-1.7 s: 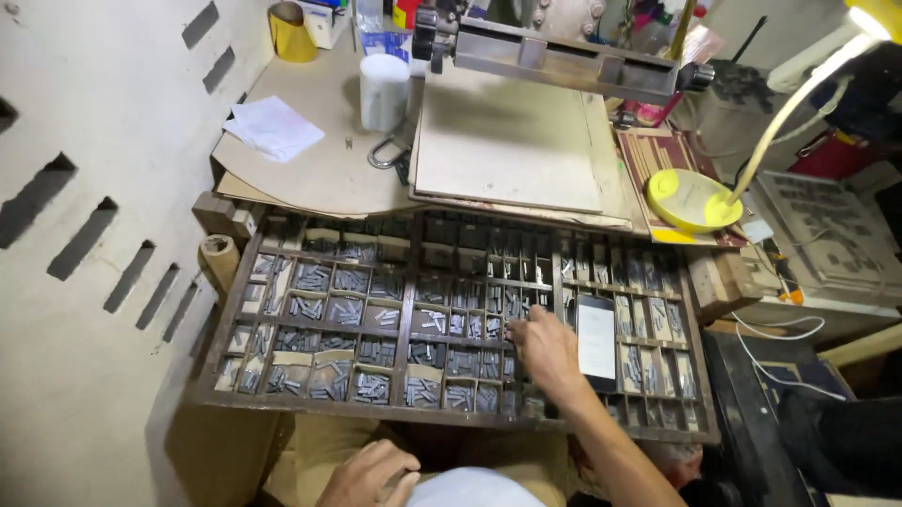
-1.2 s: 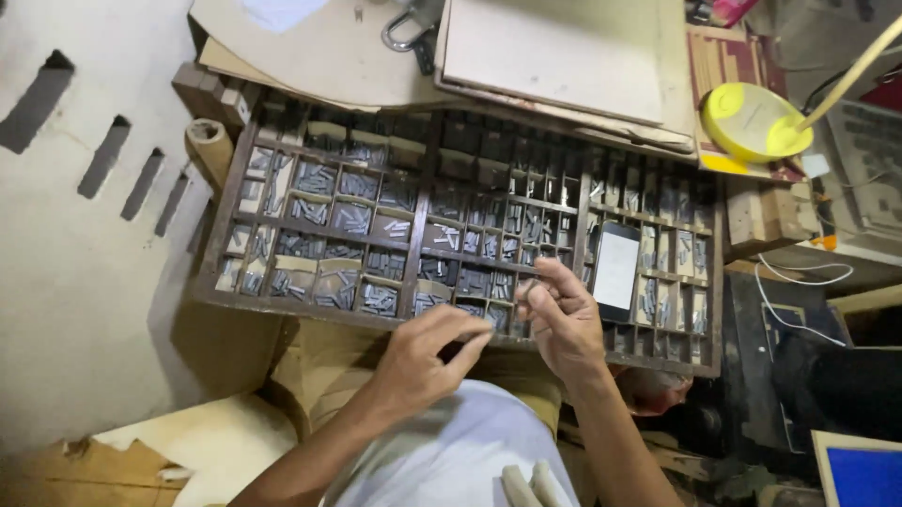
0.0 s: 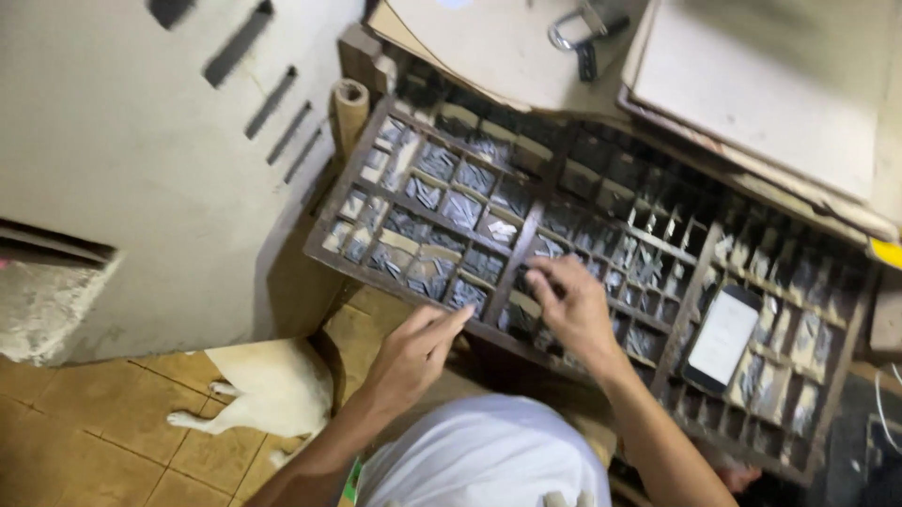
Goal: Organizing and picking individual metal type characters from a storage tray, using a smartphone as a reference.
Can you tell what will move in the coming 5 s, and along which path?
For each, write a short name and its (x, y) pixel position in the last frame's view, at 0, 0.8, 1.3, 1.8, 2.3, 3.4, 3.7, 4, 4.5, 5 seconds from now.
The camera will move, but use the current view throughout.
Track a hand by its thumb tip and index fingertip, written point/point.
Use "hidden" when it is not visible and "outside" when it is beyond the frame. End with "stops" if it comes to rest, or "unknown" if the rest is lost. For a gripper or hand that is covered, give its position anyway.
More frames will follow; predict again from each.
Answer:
wooden type tray with cardboard dividers: (571, 253) (571, 253) (571, 253) (571, 253) (571, 253) (571, 253) (570, 247) (580, 244) (599, 212) (597, 219)
small bunch of metal type pieces: (467, 313) (512, 326) (592, 327) (615, 339) (614, 333) (689, 168) (711, 119) stops
left hand: (451, 332)/(471, 306) (515, 336)/(531, 321) (599, 330)/(621, 329) (636, 347)/(659, 342) (626, 344)/(658, 332) (314, 246)/(261, 235) (354, 233)/(370, 214) (390, 209)/(396, 195) (398, 185)/(408, 174) (497, 304)/(505, 318)
right hand: (529, 277)/(526, 264) (613, 293)/(615, 285) (636, 328)/(634, 319) (657, 351)/(660, 341) (636, 358)/(637, 338) (659, 450)/(645, 466) (741, 446)/(734, 426) (757, 450)/(767, 425) (773, 401)/(756, 415) (596, 363)/(600, 358)

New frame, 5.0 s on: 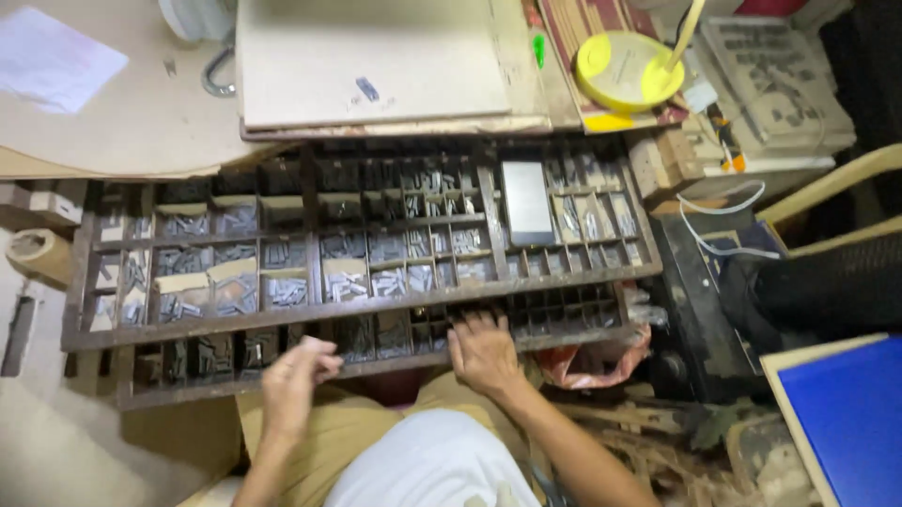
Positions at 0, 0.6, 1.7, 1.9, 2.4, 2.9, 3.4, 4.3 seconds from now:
square beige board: (372, 54) (372, 54) (372, 54) (372, 54) (372, 54) (372, 54) (357, 42) (335, 46)
handful of flat gray metal spacers: hidden hidden hidden hidden hidden hidden (495, 81) (502, 58)
left hand: (317, 344)/(335, 350) (375, 377)/(377, 366) (382, 377)/(383, 363) (373, 376)/(376, 360) (365, 340)/(368, 330) (251, 149)/(194, 115) (233, 131)/(207, 95) (222, 167)/(186, 135)
right hand: (451, 336)/(456, 327) (446, 336)/(453, 325) (440, 332)/(463, 355) (437, 329)/(466, 354) (463, 331)/(480, 366) (555, 266)/(561, 303) (480, 58)/(479, 78) outside

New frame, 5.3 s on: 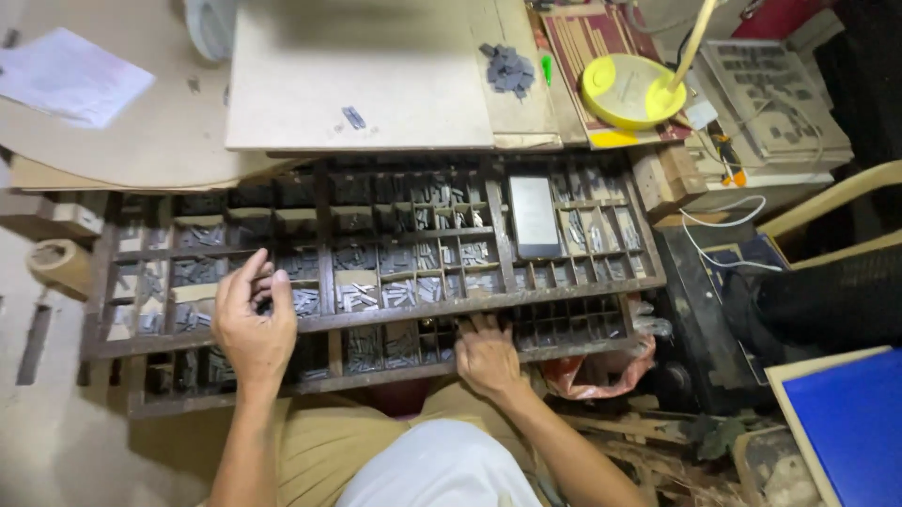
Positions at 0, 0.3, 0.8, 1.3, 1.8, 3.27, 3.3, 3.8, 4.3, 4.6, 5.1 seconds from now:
left hand: (279, 274)/(261, 252) (279, 269)/(266, 248) (280, 266)/(270, 248) (282, 270)/(272, 249) (283, 271)/(272, 254) (286, 275)/(285, 261) (286, 276)/(285, 261) (113, 339)/(42, 348) (139, 393)/(72, 405) (179, 388)/(165, 423) (189, 378)/(176, 411)
right hand: (454, 340)/(464, 346) (448, 345)/(465, 354) (451, 341)/(468, 358) (447, 342)/(469, 363) (440, 331)/(466, 347) (502, 4)/(492, 15) (504, 6)/(487, 19) (586, 299)/(575, 323) (587, 328)/(587, 326) (535, 352)/(536, 342) (584, 346)/(569, 367)

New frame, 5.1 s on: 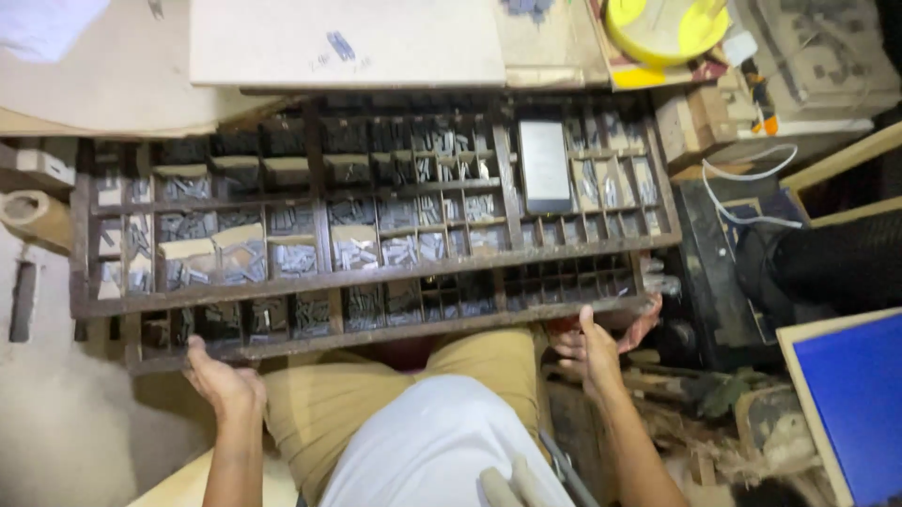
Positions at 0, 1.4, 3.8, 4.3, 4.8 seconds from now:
wooden type tray with cardboard dividers: (375, 176) (386, 241) (380, 248) stops
left hand: (192, 339)/(182, 370) (212, 367)/(190, 405) (235, 271)/(229, 251) (215, 319)/(184, 302) (220, 321)/(195, 299)
right hand: (589, 309)/(573, 330) (618, 310)/(616, 312) (621, 299)/(622, 277) (600, 272)/(601, 259) (592, 272)/(594, 257)

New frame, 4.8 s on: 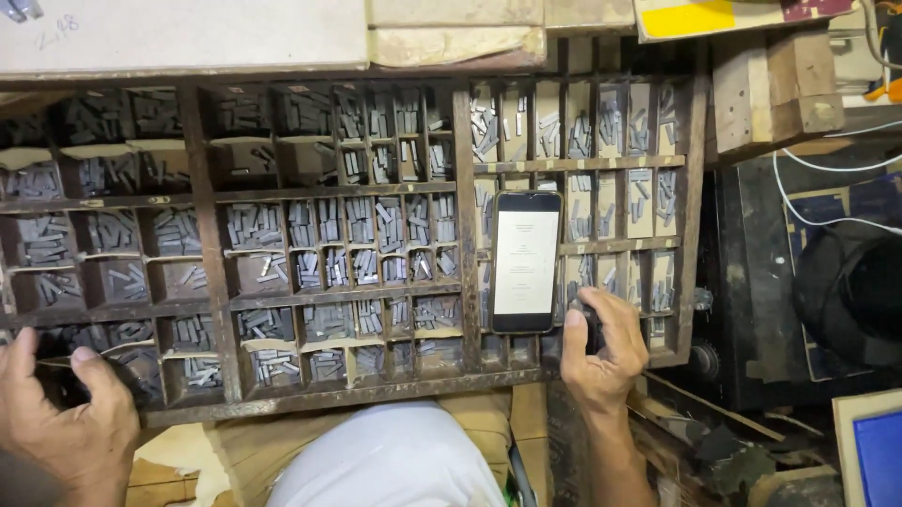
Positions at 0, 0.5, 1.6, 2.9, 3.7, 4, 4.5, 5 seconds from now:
black smartphone: (526, 262) (526, 262) (526, 263) (508, 242) stops
single metal type piece: hidden hidden hidden hidden hidden hidden (344, 421) (320, 431)
left hand: (74, 353)/(26, 333) (74, 354)/(28, 333) (73, 354)/(28, 334) (83, 353)/(47, 337) (200, 465)/(189, 477) (219, 475)/(209, 482) (287, 443)/(292, 436) (301, 456)/(304, 450)
right hand: (577, 312)/(583, 292) (545, 323)/(549, 294) (506, 337)/(565, 287) (606, 337)/(632, 308) (368, 367)/(377, 369) (377, 365)/(390, 363) (346, 415)/(346, 417) (338, 424)/(339, 423)

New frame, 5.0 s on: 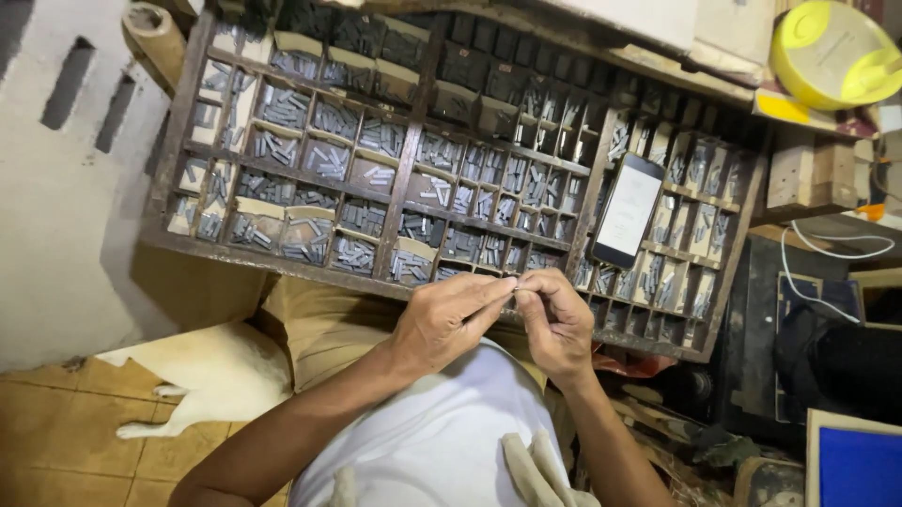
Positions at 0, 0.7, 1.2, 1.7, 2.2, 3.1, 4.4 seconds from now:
square beige board: (620, 17) (620, 17) (620, 17) (620, 17) (620, 17) (620, 17) outside
single metal type piece: (516, 286) (627, 54) (589, 79) (621, 13) outside hidden hidden
left hand: (503, 297)/(519, 286) (481, 54)/(504, 37) (563, 89)/(594, 42) (530, 33)/outside (514, 48)/outside (503, 41)/outside outside
right hand: (522, 288)/(517, 291) (639, 77)/(679, 52) (614, 89)/(649, 68) (617, 32)/(651, 12) outside outside (671, 41)/(685, 31)

